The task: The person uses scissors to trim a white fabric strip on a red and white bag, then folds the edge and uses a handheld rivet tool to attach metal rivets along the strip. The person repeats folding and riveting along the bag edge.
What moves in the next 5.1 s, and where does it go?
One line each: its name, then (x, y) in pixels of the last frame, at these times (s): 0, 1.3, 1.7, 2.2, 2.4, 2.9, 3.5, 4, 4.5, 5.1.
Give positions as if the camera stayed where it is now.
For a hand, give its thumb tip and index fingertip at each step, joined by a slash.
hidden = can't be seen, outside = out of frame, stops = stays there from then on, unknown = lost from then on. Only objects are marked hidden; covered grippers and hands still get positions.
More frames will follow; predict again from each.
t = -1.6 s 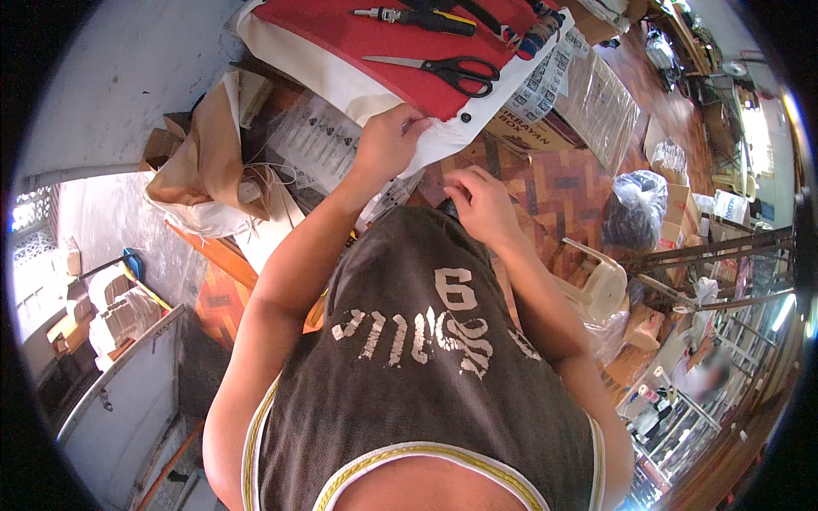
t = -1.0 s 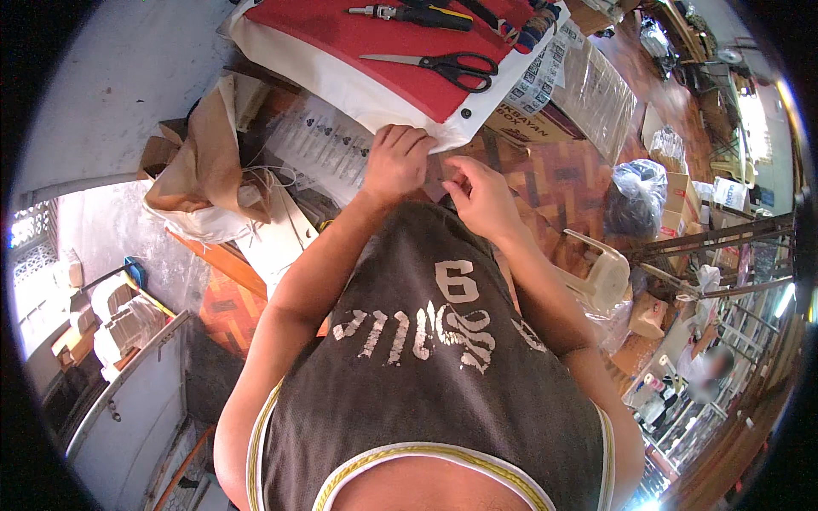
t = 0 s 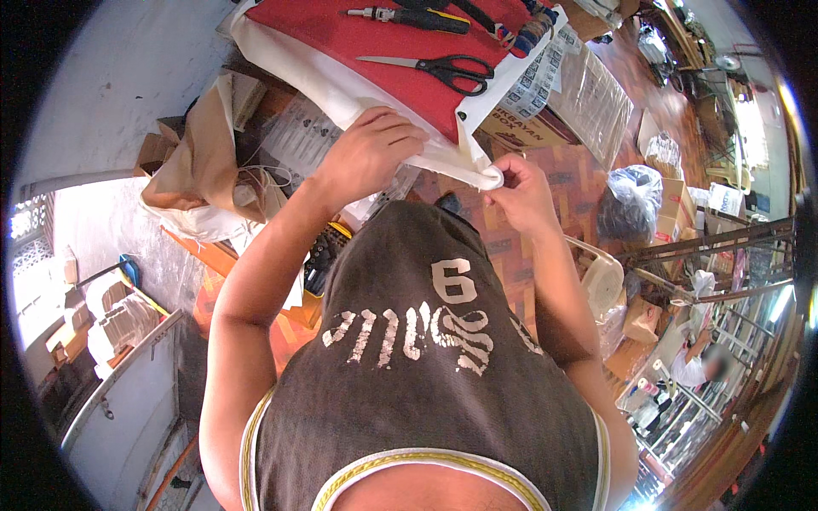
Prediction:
white fabric cover sheet: (343, 100) (361, 64) (351, 86) (346, 104) (345, 100) (348, 109) (348, 111) (337, 97) (333, 93) (331, 91)
left hand: (398, 161)/(420, 147) (471, 107)/(466, 96) (437, 143)/(448, 135) (410, 194)/(427, 184) (410, 199)/(428, 187) (425, 199)/(437, 187) (422, 197)/(439, 175) (418, 167)/(437, 137) (425, 158)/(444, 135) (425, 157)/(443, 138)
right hand: (480, 186)/(481, 175) (451, 171)/(448, 173) (434, 174)/(428, 166) (451, 156)/(433, 142) (450, 158)/(434, 145) (465, 153)/(448, 145) (458, 149)/(454, 139) (455, 141)/(448, 133) (458, 150)/(443, 139) (460, 155)/(442, 141)

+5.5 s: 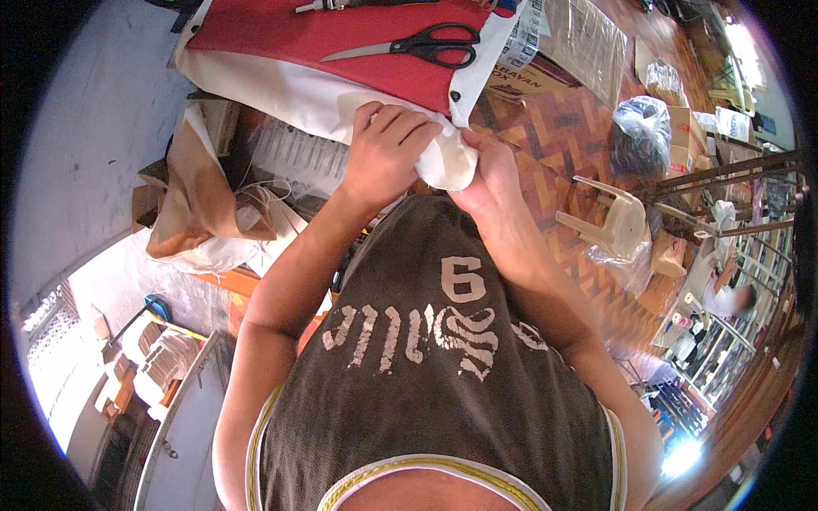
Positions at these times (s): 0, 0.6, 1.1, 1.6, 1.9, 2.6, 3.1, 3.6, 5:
black and yellow ratchet screwdriver: (351, 3) (351, 3) (351, 3) (351, 3) outside (514, 191) (411, 195) (413, 190) (411, 187)
white fabric cover sheet: (307, 97) (310, 94) (313, 67) (311, 71) (298, 72) (322, 58) (310, 64) stops
left hand: (421, 152)/(437, 127) (412, 132)/(431, 117) (440, 73)/(455, 73) (438, 91)/(454, 87) (433, 92)/(449, 87) (458, 68)/(463, 63) stops
right hand: (464, 131)/(440, 118) (480, 119)/(449, 105) (495, 110)/(453, 110) (524, 48)/(521, 43) (368, 11)/(364, 4) (499, 163)/(504, 140) (401, 193)/(404, 177) (400, 186)/(403, 170) (394, 182)/(413, 179)

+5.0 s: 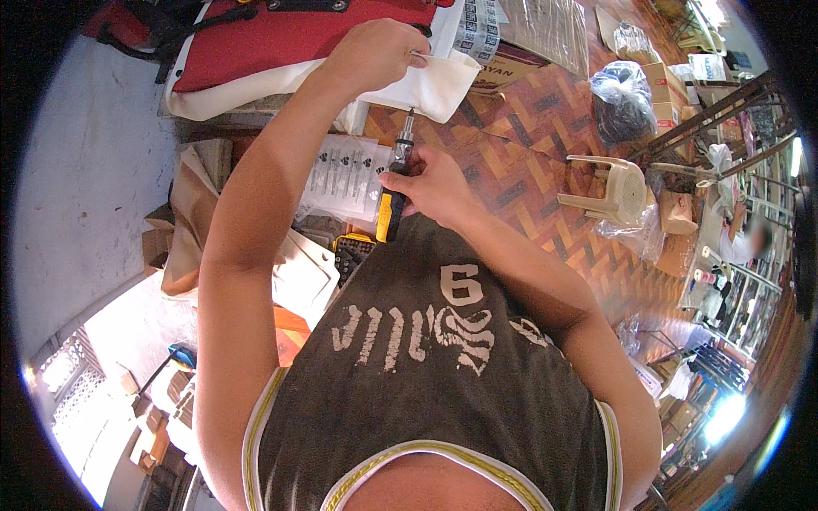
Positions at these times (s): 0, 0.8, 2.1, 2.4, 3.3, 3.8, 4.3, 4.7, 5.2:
black and yellow ratchet screwdriver: (396, 176) (398, 178) (406, 179) (396, 186) (393, 181) (393, 190) (383, 177) (376, 197) (388, 198)
white fabric cover sheet: (284, 82) (284, 82) (276, 86) (307, 113) stops
left hand: (420, 62)/(423, 53) (418, 62)/(422, 54) (417, 69)/(420, 62) (383, 133)/(382, 100) (392, 199)/(380, 185) (377, 181)/(399, 186) (395, 184)/(371, 175) (387, 188)/(379, 186) (406, 189)/(386, 182)
right hand: (383, 179)/(401, 175) (385, 180)/(401, 178) (413, 125)/(402, 138) (413, 125)/(402, 122) (408, 111)/(394, 109) (410, 115)/(393, 113) (474, 65)/(472, 57) (390, 12)/outside (394, 18)/(394, 8)

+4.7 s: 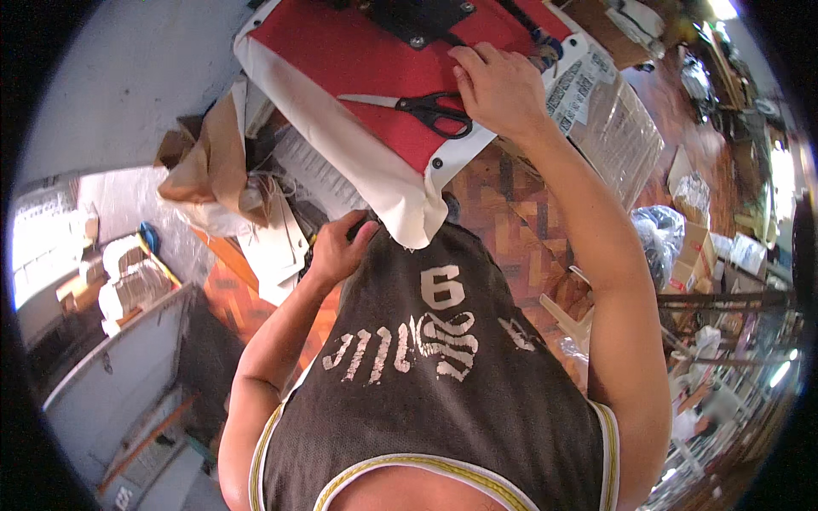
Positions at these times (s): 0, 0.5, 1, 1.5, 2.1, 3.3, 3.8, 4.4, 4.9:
black-handled scissors: (406, 105) (406, 105) (406, 105) (406, 105) (406, 105) (406, 105) (406, 105) (406, 105) (354, 44)
black and yellow ratchet screwdriver: (363, 226) (373, 233) (360, 239) (348, 244) (402, 101) (421, 54) stops
white fabric cover sheet: (339, 137) (339, 137) (339, 137) (339, 137) (339, 137) (338, 116) (323, 117) (315, 103) (310, 104)
left hand: (373, 227)/(369, 220) (388, 237)/(377, 220) (387, 234)/(378, 216) (356, 245)/(350, 247) (314, 108)/(322, 107) (262, 45)/(256, 33) (256, 46)/(249, 43) (256, 23)/(256, 28) (247, 44)/(249, 51)
right hand: (460, 74)/(461, 56) (460, 82)/(467, 71) (460, 84)/(462, 71) (456, 161)/(444, 152) (401, 135)/(393, 78) (453, 140)/(448, 122) (446, 126)/(435, 105) (459, 127)/(441, 102) (375, 73)/(375, 49)

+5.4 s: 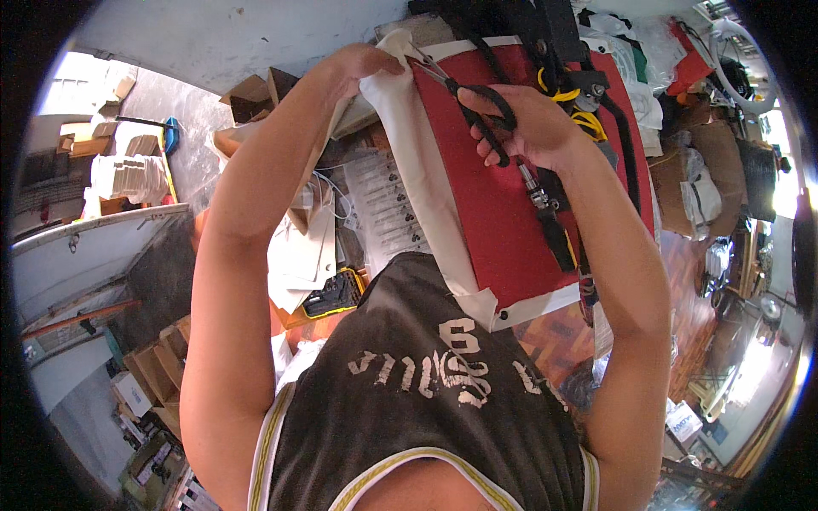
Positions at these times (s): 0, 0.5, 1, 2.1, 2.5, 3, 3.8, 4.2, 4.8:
black-handled scissors: (460, 93) (445, 104) (356, 130) (371, 112) (380, 110) (383, 105) (383, 100) (346, 118) (349, 122)
white fabric cover sheet: (422, 172) (422, 171) (417, 146) (443, 126) (442, 127) (444, 123) (446, 128) (394, 120) (405, 131)
left hand: (401, 68)/(403, 70) (394, 63)/(397, 67) (405, 48)/(392, 54) (420, 32)/(424, 19) (419, 27)/(416, 18) (438, 18)/(439, 20) (416, 25)/(420, 17) (347, 55)/(357, 56) (394, 75)/(380, 74)
right hand: (460, 93)/(465, 114) (437, 124)/(430, 128) (326, 142)/(369, 125) (333, 120)/(371, 107) (345, 120)/(379, 107) (346, 124)/(379, 104) (334, 116)/(379, 101) (318, 112)/(359, 97) (322, 116)/(362, 98)

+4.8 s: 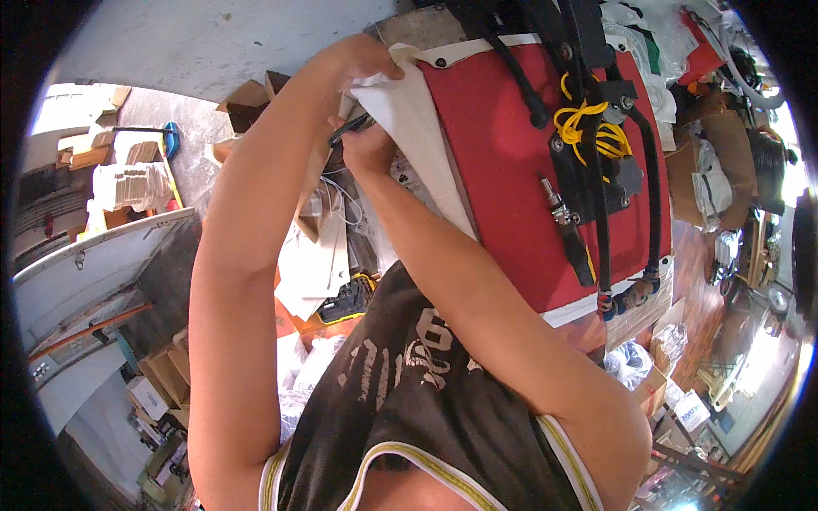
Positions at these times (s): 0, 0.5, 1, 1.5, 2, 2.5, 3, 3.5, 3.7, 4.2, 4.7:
black-handled scissors: (357, 123) (361, 140) (359, 148) (360, 153) (348, 169) (335, 186) (498, 250) (510, 243) (509, 253) stops
white fabric cover sheet: (419, 141) (411, 146) (414, 147) (418, 147) (430, 149) (424, 187) (463, 225) (541, 303) stops
left hand: (405, 78)/(389, 76) (390, 92)/(373, 84) (375, 76)/(383, 70) (373, 93)/(370, 76) (379, 95)/(369, 77) (392, 76)/(376, 66) (388, 61)/(385, 58) (374, 150)/(378, 158) (363, 199)/(363, 213) (391, 345)/(387, 348) (375, 328)/(376, 330)
right hand: (329, 124)/(371, 102) (344, 136)/(378, 122) (355, 141)/(368, 132) (369, 145)/(381, 124) (376, 132)/(390, 113) (331, 208)/(352, 176) (500, 301)/(506, 271) (521, 305)/(525, 300) (603, 323)/(600, 318) (611, 295)/(611, 299) (648, 279)/(647, 278)

